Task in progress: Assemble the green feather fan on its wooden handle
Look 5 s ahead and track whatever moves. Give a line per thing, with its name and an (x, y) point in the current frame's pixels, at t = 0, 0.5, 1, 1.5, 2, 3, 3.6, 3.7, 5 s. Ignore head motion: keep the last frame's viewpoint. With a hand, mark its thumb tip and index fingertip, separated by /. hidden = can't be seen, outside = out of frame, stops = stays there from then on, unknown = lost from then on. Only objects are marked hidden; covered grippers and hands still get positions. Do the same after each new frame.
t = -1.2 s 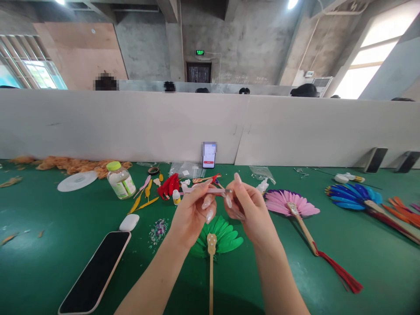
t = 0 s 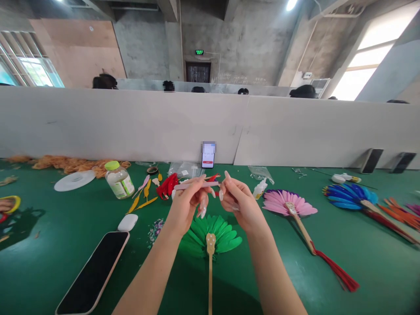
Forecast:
pink tweezers: (196, 185) (198, 195) (202, 210) (198, 219) (201, 222) (216, 231) (216, 230) (216, 230) (202, 242)
left hand: (203, 179)/(209, 191) (210, 193)/(214, 202) (214, 212)/(214, 222) (207, 215)/(207, 226) (209, 219)/(208, 232) (213, 234)/(213, 240) (214, 233)/(212, 242) (214, 233)/(213, 241) (210, 229)/(212, 234)
right hand: (227, 177)/(225, 195) (222, 178)/(225, 200) (220, 195)/(223, 214) (218, 213)/(222, 229) (221, 211)/(223, 228) (218, 214)/(224, 230) (218, 213)/(223, 230) (218, 213)/(223, 230) (217, 220)/(215, 223)

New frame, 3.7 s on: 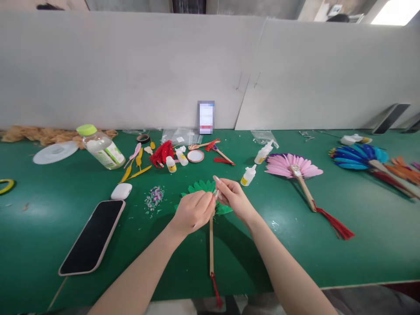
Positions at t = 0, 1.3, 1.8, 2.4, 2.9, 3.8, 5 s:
pink tweezers: (215, 195) (199, 208) (195, 201) (193, 193) (195, 193) (196, 193) (202, 200)
left hand: (213, 198)/(212, 207) (209, 195)/(211, 200) (211, 189)/(211, 198) (207, 182)/(208, 195) (210, 184)/(210, 197) (211, 185)/(210, 196) (217, 193)/(218, 198)
right hand: (217, 178)/(223, 195) (216, 185)/(214, 189) (216, 182)/(215, 188) (220, 180)/(218, 189) (217, 182)/(219, 193) (219, 178)/(222, 192) (223, 175)/(225, 188)

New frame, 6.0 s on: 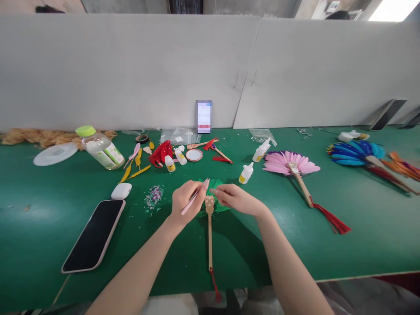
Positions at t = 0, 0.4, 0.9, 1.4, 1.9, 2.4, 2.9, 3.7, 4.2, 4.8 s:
pink tweezers: (194, 198) (196, 198) (207, 207) (205, 210) (212, 202) (205, 210) (204, 209) (196, 200) (196, 201) (200, 213)
left hand: (205, 189)/(209, 191) (206, 188)/(207, 192) (215, 202)/(215, 200) (214, 200)/(213, 202) (213, 199)/(213, 205) (214, 201)/(214, 202) (213, 200)/(214, 203) (205, 190)/(206, 194) (206, 190)/(206, 194) (213, 203)/(214, 201)
right hand: (213, 191)/(223, 203) (214, 203)/(220, 211) (218, 179)/(223, 194) (217, 182)/(223, 195) (217, 183)/(223, 196) (218, 180)/(224, 196) (217, 182)/(225, 197) (230, 176)/(232, 198) (228, 181)/(234, 210) (224, 180)/(230, 199)

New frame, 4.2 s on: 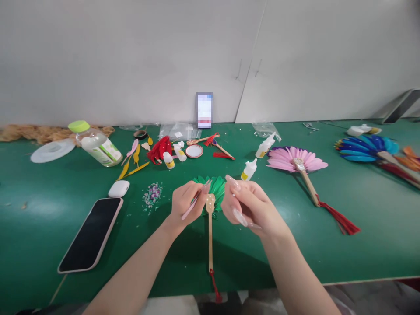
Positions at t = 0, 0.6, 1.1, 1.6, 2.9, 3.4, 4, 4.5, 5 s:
pink tweezers: (195, 201) (199, 215) (204, 216) (204, 218) (204, 215) (203, 217) (199, 204) stops
left hand: (206, 189)/(206, 194) (213, 204)/(214, 202) (215, 207)/(216, 205) (217, 208)/(218, 206) (216, 203)/(218, 205) (216, 205)/(219, 210) (216, 193)/(211, 213) (214, 191)/(214, 207) (215, 192)/(213, 206)
right hand: (230, 182)/(237, 214) (225, 179)/(232, 200) (221, 186)/(235, 204) (219, 188)/(232, 205) (219, 186)/(229, 201) (219, 189)/(232, 204) (219, 187)/(229, 202) (218, 185)/(228, 200) (219, 182)/(230, 198)

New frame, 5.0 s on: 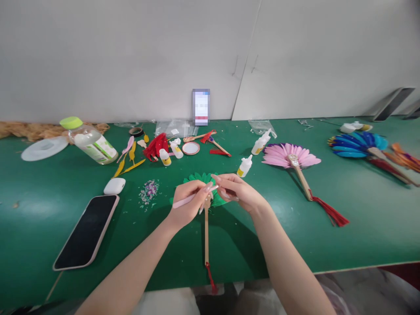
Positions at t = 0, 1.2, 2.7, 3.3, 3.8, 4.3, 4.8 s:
pink tweezers: (195, 197) (212, 191) (202, 198) (203, 202) (189, 194) (202, 228) (194, 220)
left hand: (210, 187)/(208, 201) (208, 194)/(208, 201) (211, 194)/(209, 194) (212, 195)/(212, 198) (204, 183)/(206, 195) (213, 205)/(208, 237) (204, 205)/(200, 233)
right hand: (215, 177)/(225, 193) (211, 174)/(220, 192) (215, 170)/(221, 188) (213, 177)/(222, 191) (230, 169)/(232, 185) (223, 221)/(216, 205) (218, 214)/(216, 211)

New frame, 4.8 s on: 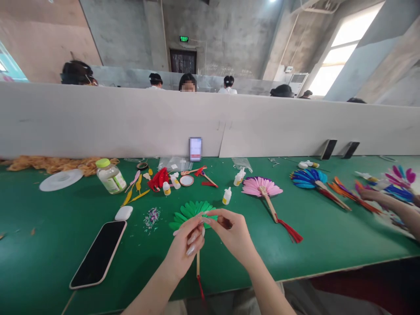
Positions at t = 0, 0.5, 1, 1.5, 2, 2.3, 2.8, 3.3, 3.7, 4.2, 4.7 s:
pink tweezers: (194, 224) (189, 218) (189, 221) (189, 222) (190, 225) (190, 225) (193, 219) (194, 208) (194, 192) (195, 192) (193, 194)
small white glue bottle with yellow label: (227, 196) (227, 196) (227, 196) (227, 196) (227, 196) (227, 196) (227, 195) (224, 181) (222, 173) (218, 174) (217, 178)
tiny decorative bead: hidden hidden hidden hidden hidden (199, 219) (200, 214) (200, 202) (199, 186) (200, 187) (198, 190)
left hand: (199, 215)/(197, 231) (194, 212)/(192, 223) (193, 211)/(194, 223) (193, 213)/(193, 227) (194, 213)/(196, 226) (191, 218)/(193, 228) (194, 217)/(192, 224) (193, 206)/(193, 211) (193, 190)/(193, 193) (194, 190)/(194, 193) (192, 193)/(192, 195)
right hand: (206, 219)/(206, 220) (201, 211)/(200, 218) (201, 213)/(201, 220) (202, 215)/(199, 222) (209, 211)/(201, 219) (234, 203)/(232, 208) (222, 198)/(227, 198) (223, 185)/(220, 189) (225, 175)/(219, 183) (227, 173)/(220, 174) (226, 178)/(218, 176)

